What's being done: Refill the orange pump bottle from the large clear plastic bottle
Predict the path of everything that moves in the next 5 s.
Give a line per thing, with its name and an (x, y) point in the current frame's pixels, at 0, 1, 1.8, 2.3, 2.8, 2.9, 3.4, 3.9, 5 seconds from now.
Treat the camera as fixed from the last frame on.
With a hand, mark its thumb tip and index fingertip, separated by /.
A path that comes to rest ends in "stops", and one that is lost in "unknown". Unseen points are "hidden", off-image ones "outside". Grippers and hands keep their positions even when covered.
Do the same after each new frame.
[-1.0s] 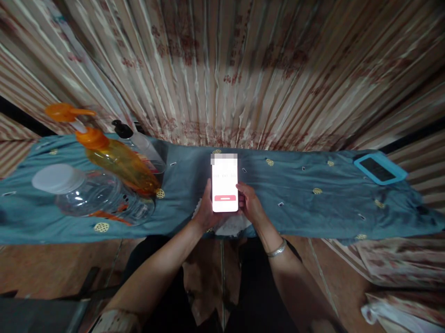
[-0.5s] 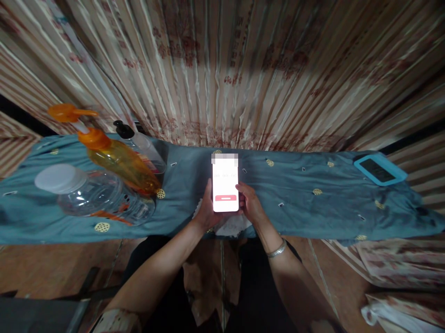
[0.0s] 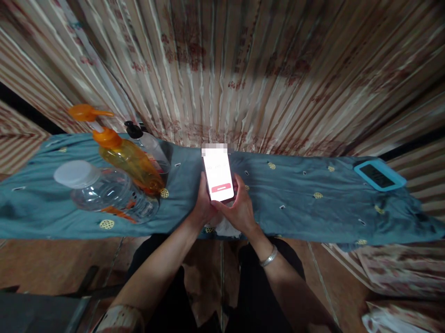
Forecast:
smartphone: (218, 173) (216, 169) (277, 180) (336, 194) (369, 201) (369, 201) (373, 201) (375, 208) (375, 208)
large clear plastic bottle: (113, 194) (113, 194) (113, 194) (113, 194) (113, 194) (113, 194) (113, 194) (113, 194) (129, 193)
left hand: (204, 173)/(226, 170) (202, 171)/(224, 168) (205, 170)/(228, 176) (200, 172)/(223, 180) (200, 179)/(219, 186) (200, 180)/(218, 187) (201, 183)/(219, 189) (215, 204)/(217, 198) (142, 202)/(115, 190)
right hand: (212, 200)/(237, 175) (213, 195)/(230, 172) (277, 198)/(266, 193) unknown

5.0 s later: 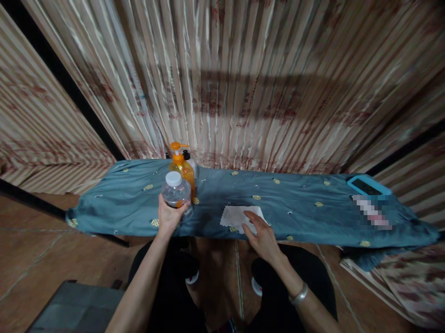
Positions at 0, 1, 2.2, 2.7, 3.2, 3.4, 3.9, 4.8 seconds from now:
large clear plastic bottle: (177, 197) (190, 199) (186, 199) (186, 199) (188, 199) (187, 199) (190, 193) (189, 190)
white bottle cap: (173, 179) (185, 179) (272, 219) (276, 215) stops
orange bottle: (184, 173) (184, 173) (184, 173) (184, 173) (184, 173) (179, 173) (221, 177) (248, 193)
orange pump head with tube: (177, 153) (177, 153) (177, 153) (177, 153) (177, 153) (176, 154) (227, 149) (265, 165)
left hand: (189, 200)/(172, 193) (199, 204)/(184, 192) (196, 207)/(179, 194) (196, 209)/(180, 195) (197, 210)/(182, 195) (197, 209)/(184, 197) (198, 203)/(186, 195) (202, 216)/(205, 213)
right hand: (245, 223)/(244, 212) (171, 186)/(190, 181) (265, 217)/(270, 215) (274, 216)/(278, 211) (183, 170)/(189, 154) (171, 166)/(177, 157) (220, 160)/(225, 158) (255, 176)/(258, 172)

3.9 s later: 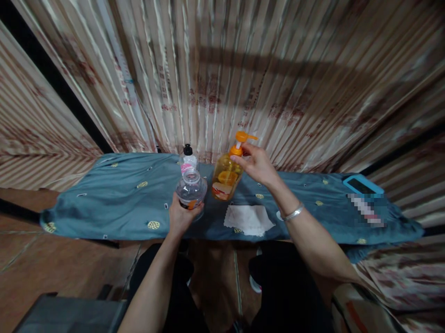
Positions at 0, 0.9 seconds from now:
orange bottle: (227, 176) (253, 193)
orange pump head with tube: (239, 145) (279, 164)
left hand: (202, 203)/(187, 194) (207, 218)/(210, 214)
right hand: (230, 157)/(233, 155) (268, 175)/(269, 171)

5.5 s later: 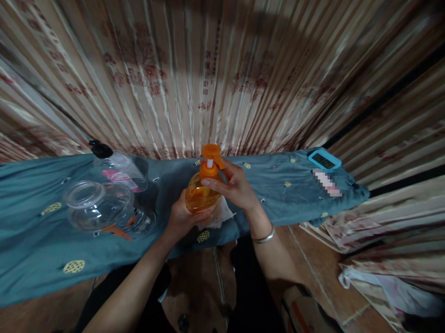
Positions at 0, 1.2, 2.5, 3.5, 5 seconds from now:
orange pump head with tube: (211, 163) (269, 78) (266, 95) (409, 113) hidden
right hand: (201, 185)/(200, 163) (234, 124)/(242, 95) (243, 130)/(250, 108) (373, 126)/(369, 126) unknown

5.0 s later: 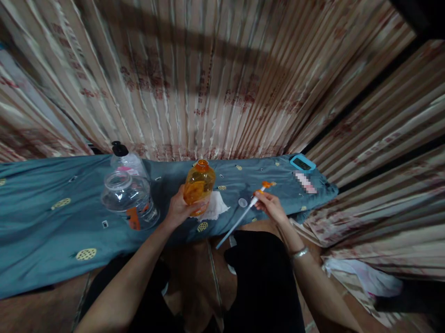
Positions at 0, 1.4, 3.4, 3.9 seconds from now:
large clear plastic bottle: (130, 201) (130, 201) (251, 230) (238, 212)
left hand: (204, 201)/(193, 189) (188, 229)/(175, 208) (207, 200)/(182, 164) (208, 193)/(196, 174)

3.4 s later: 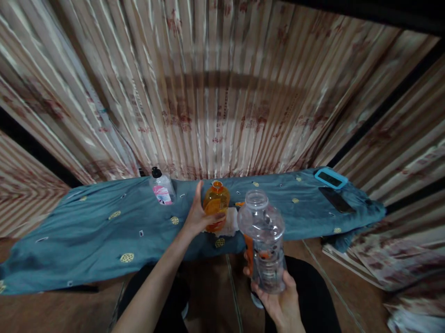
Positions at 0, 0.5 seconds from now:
large clear plastic bottle: (263, 242) (251, 225)
left hand: (224, 213)/(203, 181) (224, 207)/(214, 190)
right hand: (281, 271)/(266, 258) (272, 252)/(264, 241)

